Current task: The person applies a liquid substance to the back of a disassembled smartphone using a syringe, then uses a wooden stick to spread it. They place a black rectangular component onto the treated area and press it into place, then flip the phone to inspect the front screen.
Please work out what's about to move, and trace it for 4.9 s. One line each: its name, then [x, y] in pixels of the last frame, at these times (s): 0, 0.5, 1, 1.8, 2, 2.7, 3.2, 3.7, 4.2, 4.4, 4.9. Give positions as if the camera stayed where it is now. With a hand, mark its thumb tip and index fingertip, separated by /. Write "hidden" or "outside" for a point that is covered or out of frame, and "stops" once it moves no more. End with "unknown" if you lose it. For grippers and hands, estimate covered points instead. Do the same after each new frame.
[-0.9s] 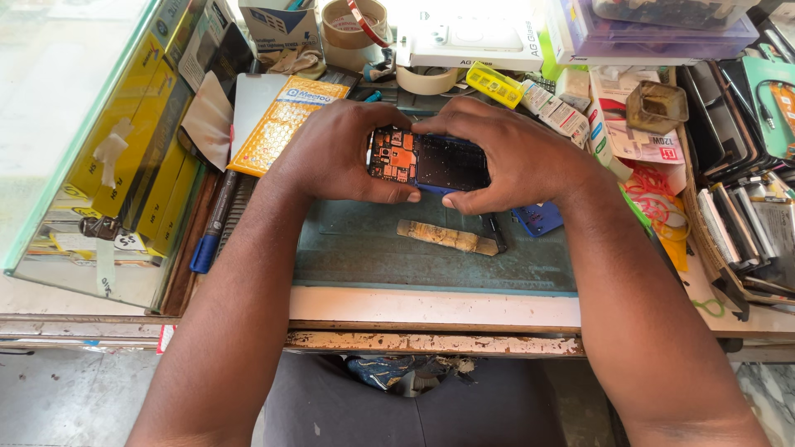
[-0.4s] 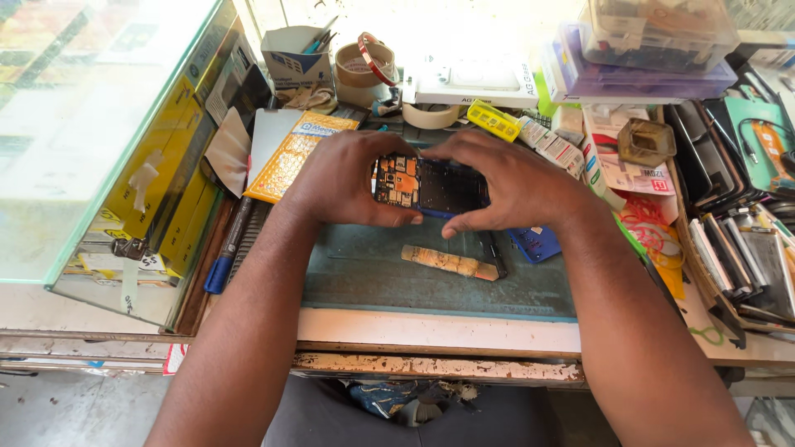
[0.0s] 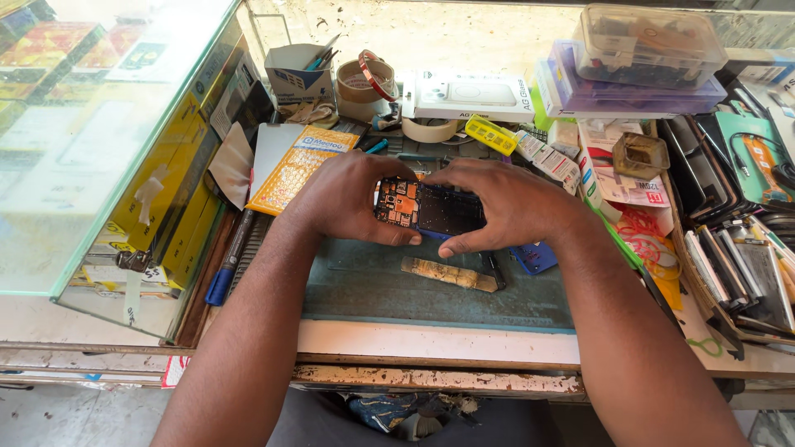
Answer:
disassembled blue smartphone: [439, 209] [440, 210] [438, 207] [438, 208] [439, 208] [438, 203] [437, 203] [435, 184] stops
left hand: [412, 245]/[407, 182] [411, 245]/[407, 182] [413, 245]/[407, 184] [411, 242]/[407, 182] [414, 242]/[409, 181] [413, 237]/[407, 177] [412, 237]/[403, 176] [398, 169]/[410, 138] [428, 203]/[403, 120] [422, 184]/[405, 123] [427, 192]/[399, 146]
right hand: [447, 262]/[429, 182] [445, 259]/[429, 179] [444, 257]/[429, 180] [442, 255]/[428, 178] [443, 254]/[430, 178] [444, 251]/[425, 177] [441, 252]/[423, 176] [451, 186]/[431, 194] [453, 178]/[438, 200] [450, 181]/[428, 177] [450, 180]/[432, 199]

